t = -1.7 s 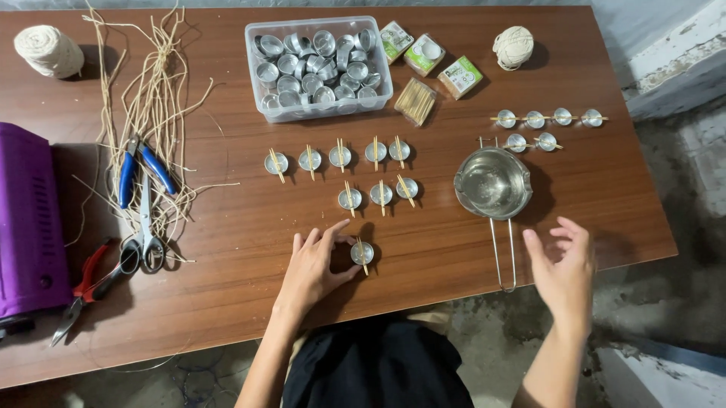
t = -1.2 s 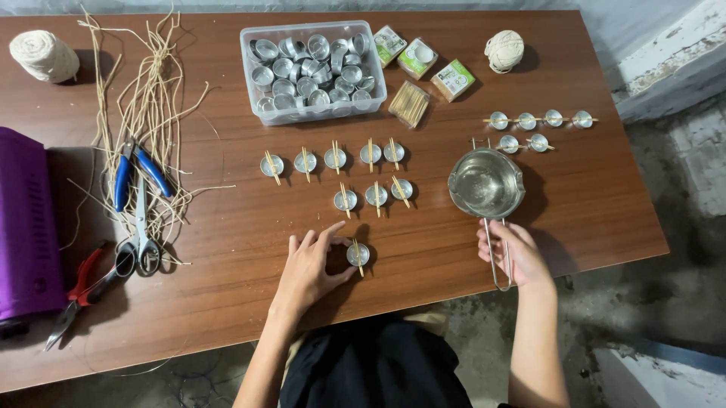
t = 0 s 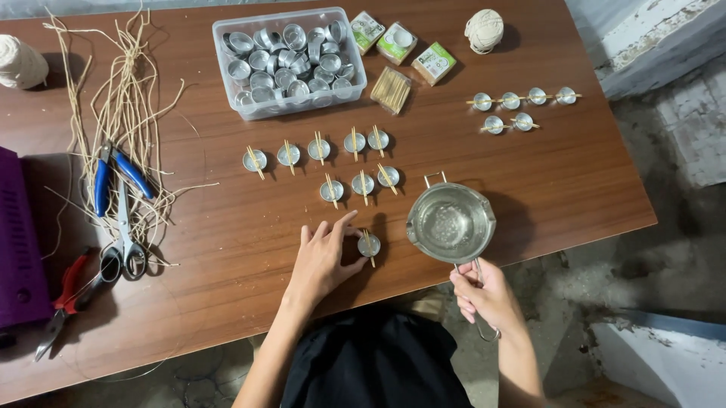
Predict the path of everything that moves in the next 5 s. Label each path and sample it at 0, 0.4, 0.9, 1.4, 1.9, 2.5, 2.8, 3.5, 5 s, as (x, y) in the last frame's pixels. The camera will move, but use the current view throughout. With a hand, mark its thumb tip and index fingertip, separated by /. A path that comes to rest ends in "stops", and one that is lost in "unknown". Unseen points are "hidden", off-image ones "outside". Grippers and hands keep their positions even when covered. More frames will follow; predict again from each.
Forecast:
steel pouring pot with wire handle: (451, 224) (439, 230) (435, 229) (433, 228) (432, 228) (433, 227) stops
left hand: (361, 263)/(355, 211) (364, 263)/(357, 209) (367, 262)/(359, 210) (368, 262)/(358, 210) (375, 257)/(358, 212) stops
right hand: (452, 277)/(455, 273) (441, 284)/(444, 280) (438, 283)/(441, 280) (438, 283)/(442, 278) (437, 278)/(445, 283) (439, 279)/(446, 282) (438, 278)/(444, 284) (439, 278)/(445, 283) (442, 271)/(452, 277)

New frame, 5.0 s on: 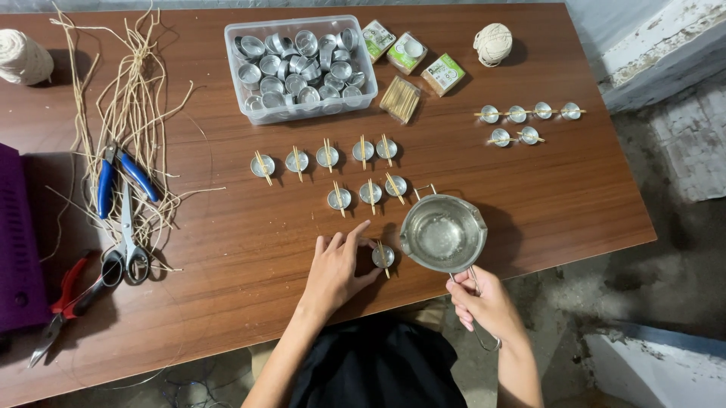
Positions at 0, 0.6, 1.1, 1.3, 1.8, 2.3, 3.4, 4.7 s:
steel pouring pot with wire handle: (444, 235) (448, 230) (455, 223) (455, 222) (454, 220) (455, 216) (458, 217) (482, 207)
tealight tin with toothpicks: (383, 256) (364, 254) (330, 246) (319, 239) (309, 217) (308, 205) stops
left hand: (381, 268)/(366, 222) (360, 268)/(342, 222) (329, 263)/(304, 215) (317, 256)/(293, 206) (307, 233)/(285, 181) (305, 222)/(286, 170) (291, 261)/(275, 232) (261, 261)/(250, 235)
right hand: (448, 283)/(457, 289) (453, 277)/(463, 283) (458, 271)/(467, 277) (458, 270)/(468, 275) (458, 268)/(467, 274) (459, 265)/(468, 270) (461, 265)/(469, 270) (480, 253)/(488, 260)

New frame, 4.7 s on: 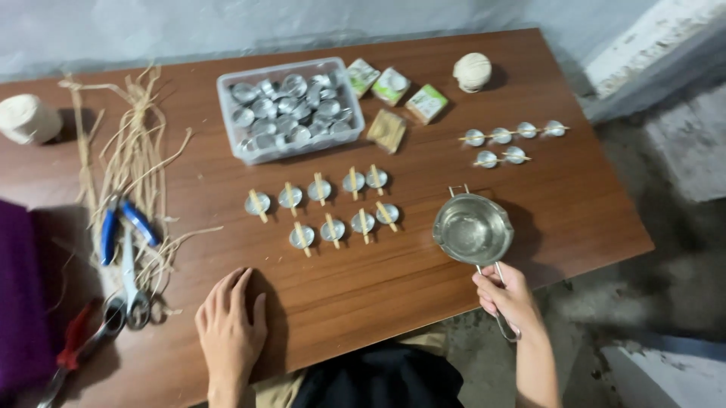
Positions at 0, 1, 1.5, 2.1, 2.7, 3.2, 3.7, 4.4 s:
steel pouring pot with wire handle: (473, 230) (482, 201) stops
tealight tin with toothpicks: (514, 155) (514, 155) (514, 155) (516, 154) (508, 170) (400, 260) (372, 287) (369, 288)
right hand: (475, 275)/(484, 282) (479, 245)/(482, 250) (543, 183)/(551, 164) (513, 161)/(520, 149) (507, 185)/(507, 164) (408, 278)/(393, 255) (387, 294)/(364, 281) (386, 314)/(376, 275)

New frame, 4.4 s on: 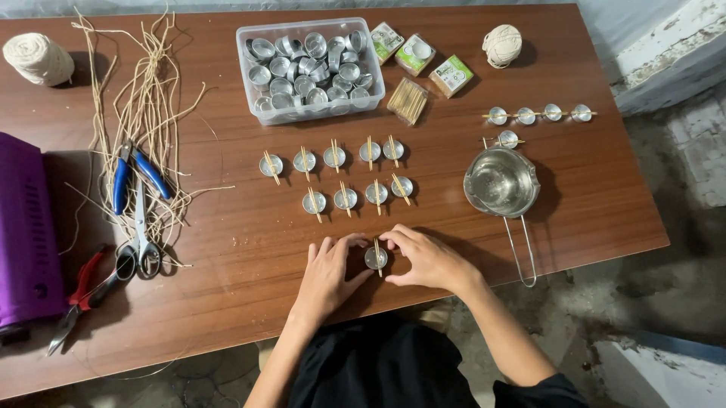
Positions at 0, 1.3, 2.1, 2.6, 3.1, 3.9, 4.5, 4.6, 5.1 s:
steel pouring pot with wire handle: (501, 184) (501, 184) (502, 184) (493, 210) (477, 223) (468, 226) stops
tealight tin with toothpicks: (375, 257) (373, 255) (402, 251) (409, 245) stops
left hand: (369, 275)/(360, 242) (366, 274)/(359, 231) (394, 267)/(390, 225) (401, 262)/(394, 219) (402, 258)/(394, 215) (404, 258)/(394, 215) (378, 271)/(374, 245) (376, 275)/(373, 257) (373, 273)/(373, 259)
right hand: (390, 284)/(384, 244) (437, 252)/(439, 225) (505, 222)/(500, 224) (496, 256)/(497, 256) (480, 273)/(482, 270) (473, 276)/(475, 272) stops

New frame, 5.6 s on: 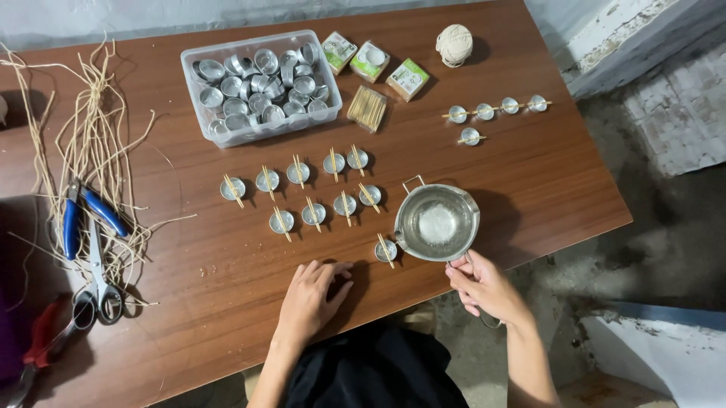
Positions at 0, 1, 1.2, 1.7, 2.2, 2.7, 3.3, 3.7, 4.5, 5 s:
steel pouring pot with wire handle: (437, 223) (438, 224) (438, 223) (438, 224) (438, 224) (439, 223) (457, 215) (483, 204) (494, 194) (492, 192)
tealight tin with toothpicks: (386, 250) (386, 250) (386, 250) (386, 250) (386, 250) (386, 250) (386, 250) (386, 250) (376, 255) (346, 267)
left hand: (349, 283)/(349, 266) (349, 284)/(349, 265) (350, 283)/(349, 265) (349, 282)/(350, 265) (349, 283)/(349, 265) (349, 283)/(348, 269) (366, 281)/(351, 236) (380, 270)/(362, 218) (372, 270)/(353, 222) (344, 283)/(319, 234)
right hand: (447, 271)/(451, 276) (446, 271)/(451, 276) (447, 271)/(451, 276) (447, 271)/(452, 276) (447, 272)/(452, 277) (450, 273)/(452, 269) (464, 261)/(468, 259) (486, 249)/(489, 248) (493, 238)/(496, 238) (492, 234)/(494, 234)

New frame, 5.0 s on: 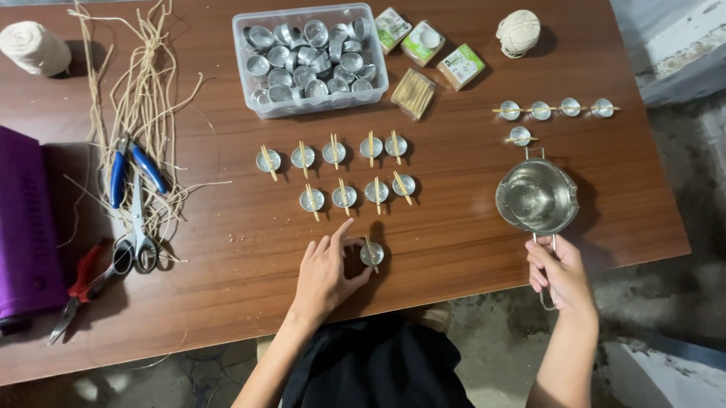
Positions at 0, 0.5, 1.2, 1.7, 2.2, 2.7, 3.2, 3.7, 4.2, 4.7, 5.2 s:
tealight tin with toothpicks: (372, 254) (330, 263) (285, 236) (276, 211) (275, 200) stops
tealight tin with toothpicks: (520, 136) (520, 136) (520, 136) (520, 136) (520, 136) (520, 136) (520, 136) (520, 136) (519, 131) (517, 133) (490, 148)
left hand: (367, 269)/(350, 217) (329, 277)/(301, 229) (286, 254)/(250, 201) (274, 230)/(243, 174) (274, 219)/(242, 164) (270, 226)/(234, 171) (262, 250)/(245, 249) (286, 254)/(272, 261) (290, 252)/(278, 250) (291, 253)/(279, 251) (294, 258)/(282, 254)
right hand: (529, 243)/(531, 243) (527, 241)/(535, 244) (527, 239)/(534, 243) (525, 237)/(533, 242) (526, 238)/(532, 241) (525, 237)/(532, 240) (526, 236)/(532, 243) (599, 159)/(607, 158) (508, 135)/(532, 124) (513, 142)/(522, 124) (496, 162)/(486, 140)

